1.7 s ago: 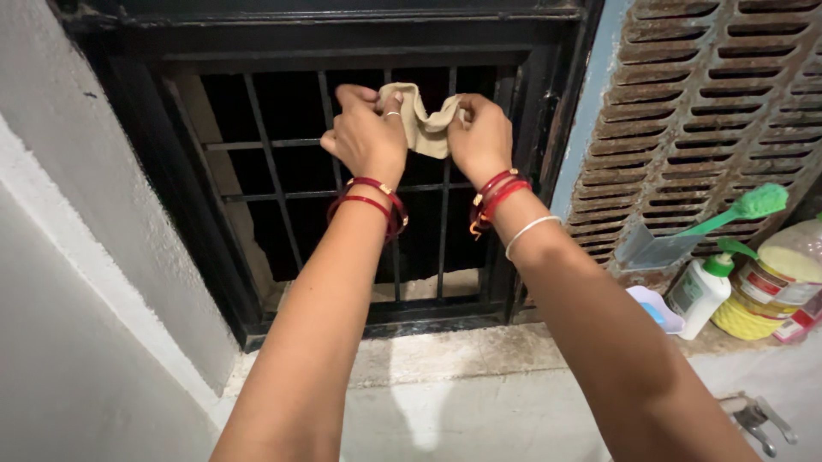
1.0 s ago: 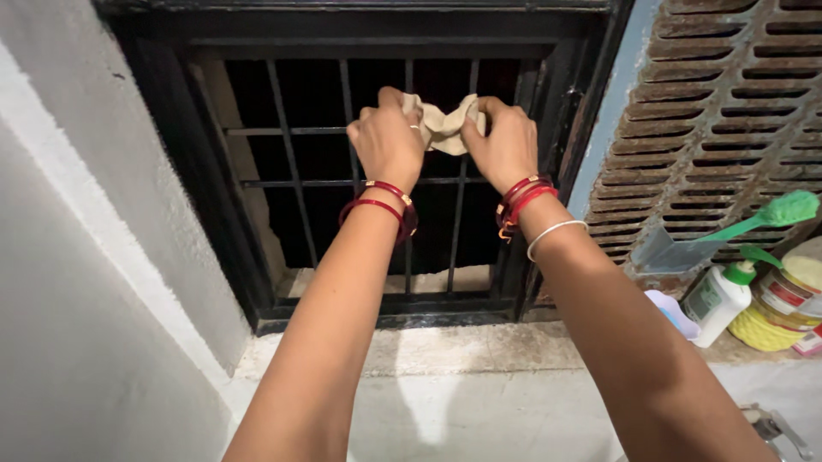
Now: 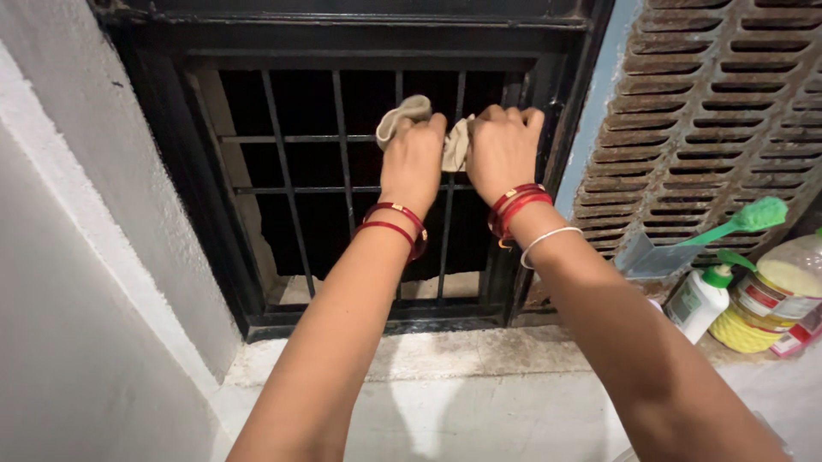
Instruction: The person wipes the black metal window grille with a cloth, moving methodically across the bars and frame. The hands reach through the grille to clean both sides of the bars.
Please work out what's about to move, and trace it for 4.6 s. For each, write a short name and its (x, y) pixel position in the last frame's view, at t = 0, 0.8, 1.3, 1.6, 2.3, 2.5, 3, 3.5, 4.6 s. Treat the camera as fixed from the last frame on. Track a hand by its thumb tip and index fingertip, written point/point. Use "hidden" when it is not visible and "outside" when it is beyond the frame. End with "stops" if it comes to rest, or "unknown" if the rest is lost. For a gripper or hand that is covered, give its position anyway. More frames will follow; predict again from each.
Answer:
beige cleaning cloth: (452, 141) (503, 194) (524, 234) (532, 170) (478, 199) (452, 196) (422, 196) (382, 202) (296, 206)
left hand: (432, 139)/(436, 134) (498, 168)/(504, 149) (513, 218)/(515, 206) (514, 148)/(521, 142) (445, 192)/(451, 182) (420, 184)/(418, 180) (397, 208)/(389, 197) (356, 203)/(357, 200) (268, 203)/(271, 187)
right hand: (477, 132)/(478, 136) (511, 153)/(517, 145) (531, 206)/(534, 200) (553, 157)/(556, 156) (501, 205)/(501, 186) (473, 205)/(483, 190) (443, 195)/(444, 185) (399, 194)/(393, 186) (290, 239)/(290, 186)

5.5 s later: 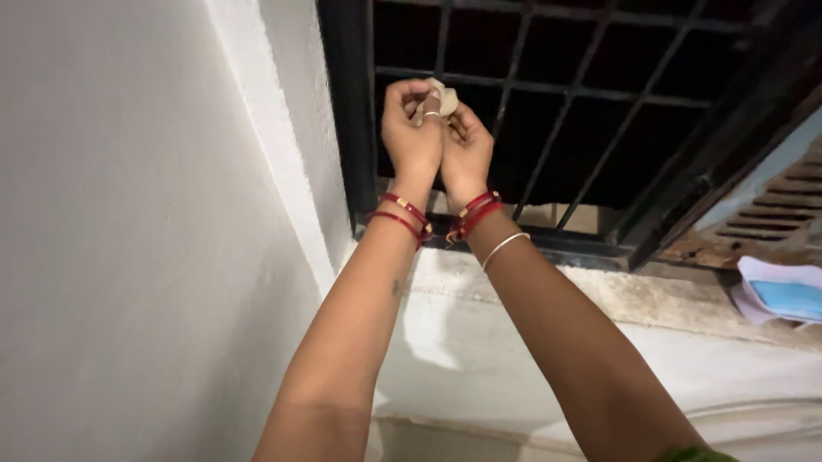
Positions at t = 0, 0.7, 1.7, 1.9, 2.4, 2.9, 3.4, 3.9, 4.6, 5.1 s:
beige cleaning cloth: (443, 100) (429, 196) (472, 180) (511, 178) (522, 158) (535, 124) (530, 125) (515, 196) (518, 202) (516, 206)
left hand: (434, 97)/(424, 90) (428, 196)/(416, 188) (435, 161)/(429, 161) (464, 160)/(459, 157) (501, 132)/(494, 129) (505, 111)/(503, 93) (513, 99)/(510, 103) (502, 173)/(494, 177) (503, 185)/(494, 184) (497, 189)/(489, 186)
right hand: (437, 119)/(441, 99) (434, 209)/(435, 194) (505, 187)/(513, 166) (535, 193)/(562, 170) (546, 151)/(567, 128) (565, 114)/(576, 99) (557, 113)/(560, 99) (533, 193)/(536, 180) (533, 204)/(538, 188) (531, 209)/(536, 189)

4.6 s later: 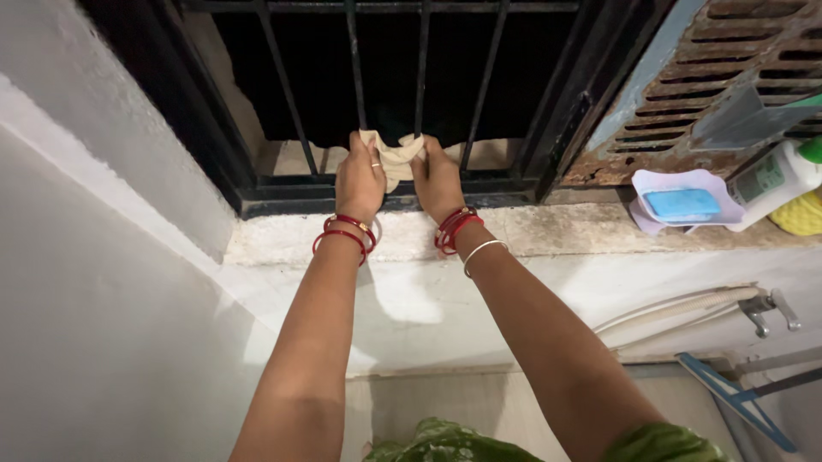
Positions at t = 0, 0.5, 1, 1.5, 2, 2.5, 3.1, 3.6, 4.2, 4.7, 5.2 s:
beige cleaning cloth: (397, 158) (394, 162) (394, 161) (394, 156) (391, 158) (392, 59) (394, 147) (396, 159) (405, 163) (457, 142) (473, 88)
left hand: (374, 141)/(367, 140) (369, 146)/(362, 142) (371, 144)/(363, 142) (374, 141)/(365, 141) (372, 145)/(364, 142) (352, 25)/(356, 25) (367, 115)/(363, 114) (371, 136)/(364, 135) (364, 146)/(360, 134) (416, 135)/(404, 132) (432, 72)/(418, 59)
right hand: (413, 158)/(417, 138) (410, 164)/(413, 140) (413, 165)/(413, 142) (412, 163)/(412, 139) (408, 162)/(409, 141) (410, 46)/(405, 30) (411, 145)/(408, 132) (412, 160)/(415, 143) (443, 165)/(437, 154) (500, 148)/(506, 139) (519, 80)/(519, 67)

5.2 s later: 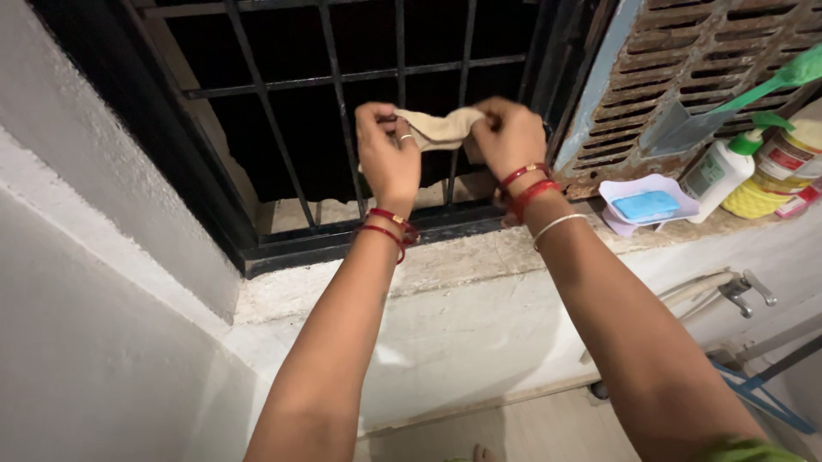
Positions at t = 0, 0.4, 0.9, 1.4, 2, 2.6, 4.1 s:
beige cleaning cloth: (441, 128) (439, 107) (438, 104) (439, 88) (432, 183) (432, 186) (438, 194)
left hand: (402, 119)/(388, 109) (414, 80)/(396, 82) (409, 87)/(410, 95) (415, 77)/(407, 79) (419, 174)/(412, 171) (420, 183)/(410, 180) (420, 184)/(408, 180)
right hand: (479, 117)/(477, 107) (467, 80)/(477, 70) (462, 78)/(458, 80) (463, 71)/(459, 75) (451, 177)/(456, 173) (450, 186)/(454, 181) (452, 189)/(453, 182)

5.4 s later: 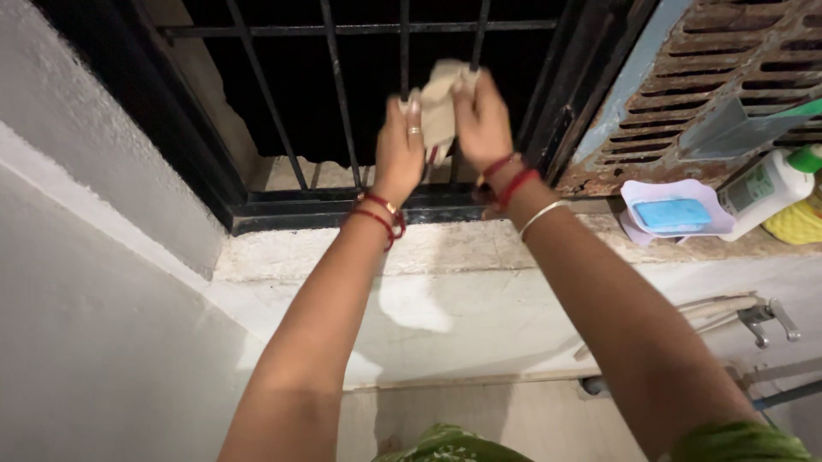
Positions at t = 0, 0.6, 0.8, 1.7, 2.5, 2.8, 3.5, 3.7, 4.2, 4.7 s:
beige cleaning cloth: (439, 109) (439, 137) (437, 150) (439, 165) (444, 127) (446, 158) (487, 88) (494, 60) (479, 53) (440, 69)
left hand: (415, 101)/(411, 103) (418, 117)/(411, 114) (418, 135)/(411, 131) (419, 157)/(412, 157) (423, 119)/(415, 117) (415, 151)/(404, 127) (469, 106)/(454, 64) (479, 78)/(471, 15) (447, 73)/(452, 8) (390, 70)/(374, 33)
right hand: (460, 87)/(460, 83) (455, 134)/(464, 121) (455, 150)/(466, 135) (452, 161)/(460, 154) (462, 118)/(466, 106) (464, 159)/(475, 148) (527, 102)/(557, 61) (511, 96)/(558, 26) (502, 78)/(532, 6) (465, 89)/(477, 33)

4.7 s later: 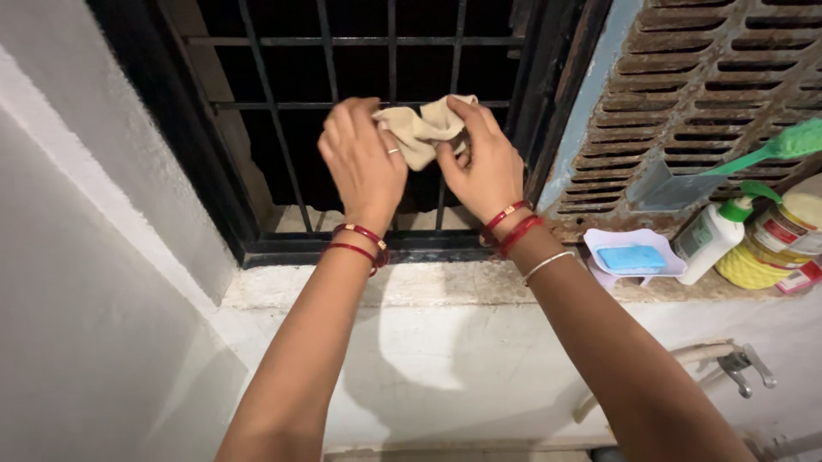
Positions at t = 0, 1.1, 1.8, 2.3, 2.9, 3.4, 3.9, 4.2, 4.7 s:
beige cleaning cloth: (423, 130) (318, 115) (281, 138) (238, 45) (253, 24) (251, 37) (252, 40) (259, 32) (260, 41)
left hand: (384, 130)/(372, 103) (307, 133)/(283, 86) (261, 131)/(231, 85) (254, 71)/(187, 6) (254, 60)/(234, 14) (259, 78)/(229, 11) (257, 81)/(215, 8) (255, 68)/(229, 16) (258, 89)/(221, 10)
right hand: (442, 144)/(450, 104) (334, 146)/(341, 86) (290, 162)/(285, 145) (257, 78)/(247, 11) (262, 74)/(265, 15) (259, 88)/(259, 9) (264, 103)/(257, 10) (270, 97)/(268, 15) (278, 112)/(262, 9)

